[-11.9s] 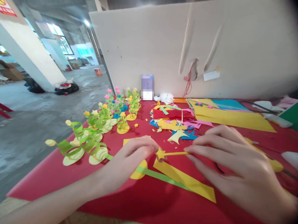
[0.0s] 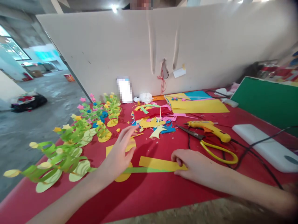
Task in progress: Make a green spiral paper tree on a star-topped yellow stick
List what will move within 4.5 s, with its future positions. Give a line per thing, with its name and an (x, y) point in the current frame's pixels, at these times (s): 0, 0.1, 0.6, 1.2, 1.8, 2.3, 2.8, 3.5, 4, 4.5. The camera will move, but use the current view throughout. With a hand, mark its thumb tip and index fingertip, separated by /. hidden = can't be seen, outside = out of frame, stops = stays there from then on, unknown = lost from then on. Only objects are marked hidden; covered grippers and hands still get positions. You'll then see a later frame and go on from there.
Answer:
green paper strip: (142, 170) (142, 170) (142, 170) (146, 170) (149, 171) (147, 165) (149, 176) stops
left hand: (137, 144)/(142, 135) (138, 143)/(139, 145) (126, 157)/(131, 150) (121, 182)/(129, 164) (120, 176)/(131, 176) (118, 163)/(125, 161) (151, 113)/(167, 109) (148, 104)/(163, 103) unknown
right hand: (179, 172)/(177, 166) (179, 171)/(178, 166) (183, 170)/(176, 159) (184, 162)/(175, 156) (169, 172)/(167, 171) (172, 164)/(171, 167) (148, 130)/(136, 116) (157, 100)/(148, 87) (169, 126)/(172, 130) (143, 144)/(143, 145)

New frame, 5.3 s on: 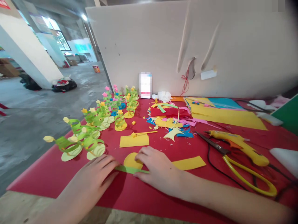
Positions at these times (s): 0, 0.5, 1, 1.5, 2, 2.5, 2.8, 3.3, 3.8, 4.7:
green paper strip: (134, 171) (189, 178) (212, 163) (218, 160) (218, 161) (206, 165) (215, 175) (219, 176) (216, 177) (215, 178)
left hand: (115, 173)/(120, 166) (120, 173)/(120, 173) (160, 120)/(166, 121) (165, 120)/(168, 117) (166, 126)/(168, 122) (170, 134)/(176, 133) (173, 141)/(183, 140) (175, 142)/(183, 142) (179, 149)/(191, 149) (178, 152)/(192, 151)
right hand: (136, 175)/(137, 164) (130, 174)/(131, 173) (187, 132)/(184, 141) (190, 128)/(189, 136) (189, 131)/(187, 138) (185, 138)/(181, 137) (185, 144)/(182, 140) (185, 144)/(182, 144) (183, 154)/(179, 153) (186, 158)/(180, 154)

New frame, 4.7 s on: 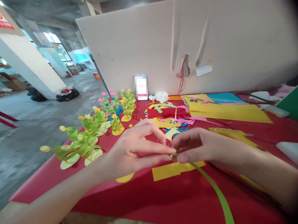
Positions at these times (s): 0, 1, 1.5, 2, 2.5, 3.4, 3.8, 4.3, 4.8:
green paper strip: (210, 180) (206, 182) (205, 184) (207, 185) (208, 187) (211, 192) (203, 190) (201, 190) (193, 188)
left hand: (166, 155)/(180, 153) (166, 153)/(172, 152) (171, 158)/(173, 161) (170, 158)/(176, 162) (171, 160)/(174, 162) (175, 164)/(179, 168) (174, 166)/(168, 169) (174, 164)/(179, 169) (170, 160)/(162, 166)
right hand: (175, 161)/(170, 156) (175, 160)/(170, 160) (172, 163)/(167, 161) (170, 164)/(170, 164) (175, 172)/(172, 167) (171, 167)/(174, 170) (170, 170)/(171, 169) (171, 166)/(172, 168) (170, 172)/(169, 168)

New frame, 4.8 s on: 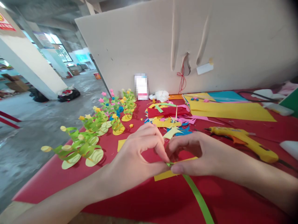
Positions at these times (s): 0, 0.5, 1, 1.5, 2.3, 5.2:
green paper strip: (194, 189) (198, 192) (190, 194) (193, 194) (191, 198) hidden
long yellow paper strip: (172, 171) (172, 171) (172, 171) (173, 169) (213, 105) hidden
left hand: (171, 160)/(163, 166) (174, 165)/(181, 171) (174, 167)/(158, 167) (181, 195)/(164, 186) (183, 199)/(168, 190) unknown
right hand: (170, 173)/(170, 168) (171, 168)/(175, 167) (170, 175)/(172, 172) (184, 168)/(177, 164) (214, 97)/(214, 94) (187, 95)/(188, 98)

